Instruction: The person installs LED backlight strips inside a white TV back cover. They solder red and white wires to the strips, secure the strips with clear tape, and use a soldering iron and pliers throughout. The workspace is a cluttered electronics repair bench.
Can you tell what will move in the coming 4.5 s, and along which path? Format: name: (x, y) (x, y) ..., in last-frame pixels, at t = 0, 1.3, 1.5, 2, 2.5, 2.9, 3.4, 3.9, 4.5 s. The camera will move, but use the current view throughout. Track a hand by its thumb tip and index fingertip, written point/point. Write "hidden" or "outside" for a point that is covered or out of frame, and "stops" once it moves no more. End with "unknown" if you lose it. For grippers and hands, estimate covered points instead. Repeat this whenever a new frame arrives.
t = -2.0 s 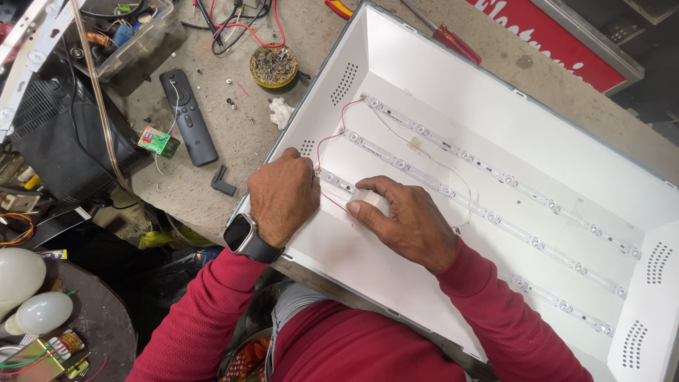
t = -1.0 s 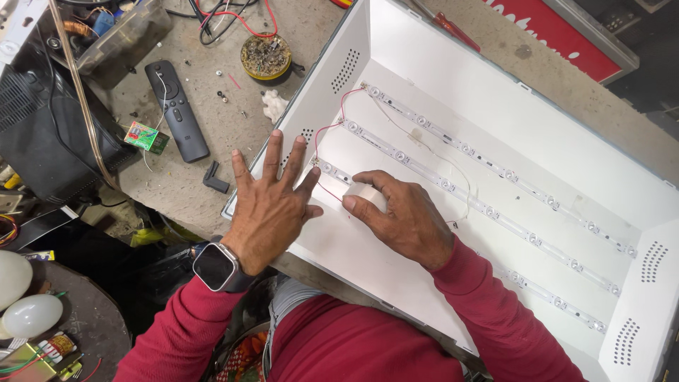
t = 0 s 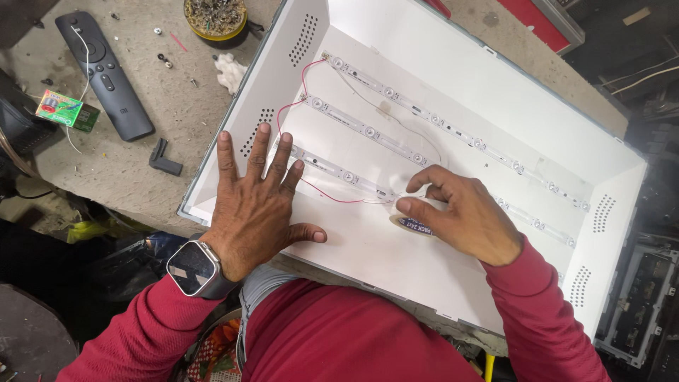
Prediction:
roll of clear tape: (416, 215) hidden hidden hidden hidden hidden (430, 232) (427, 228) (430, 225)
left hand: (326, 238)/(295, 163) (347, 271)/(336, 185) (363, 291)/(360, 201) (380, 318)/(364, 215) (391, 301)/(359, 215) (403, 308)/(372, 222) (409, 310)/(378, 216) (416, 305)/(381, 209) (383, 257)/(361, 194)
right hand: (396, 203)/(408, 193) (389, 213)/(407, 214) (389, 215)/(410, 218) (392, 218)/(406, 219) (394, 223)/(403, 224) (381, 224)/(410, 219) (413, 225)/(422, 230) (413, 224)/(418, 229) (445, 199)/(433, 212)

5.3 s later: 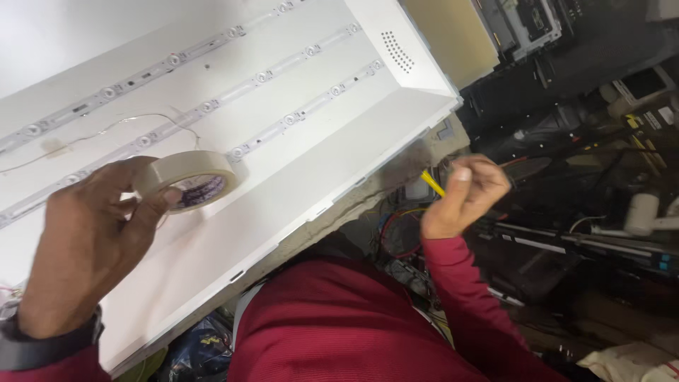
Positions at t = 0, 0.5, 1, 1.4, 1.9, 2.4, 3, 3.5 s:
roll of clear tape: (188, 181) (195, 164) (186, 157) (217, 148) (220, 150) (142, 99) (200, 238) (213, 248)
yellow-handled soldering iron: (437, 187) (438, 193) (340, 268) (248, 250) (256, 239) (317, 236) (473, 245) (443, 215)
left hand: (175, 193)/(162, 168) (180, 176)/(165, 153) (172, 163)/(152, 155) (217, 150)/(185, 139) (225, 166)/(197, 135) (62, 101)/(101, 97) (171, 227)/(205, 201) (200, 220)/(207, 220)
right hand: (449, 167)/(466, 157) (430, 183)/(440, 196) (356, 284)/(369, 256) (272, 275)/(269, 246) (275, 267)/(277, 235) (334, 271)/(338, 248) (464, 249)/(460, 251) (447, 223)/(455, 224)

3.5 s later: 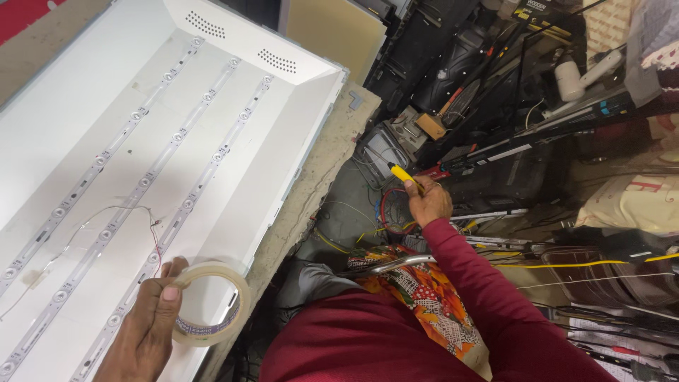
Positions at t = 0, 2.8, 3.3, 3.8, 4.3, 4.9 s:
roll of clear tape: (206, 303) outside stops
black plastic corner piece: hidden outside outside outside (35, 335) outside
left hand: (173, 282)/(186, 282) outside outside outside outside outside
right hand: (404, 177)/(412, 174) (179, 51)/(176, 38) outside outside (18, 322)/(19, 333) outside

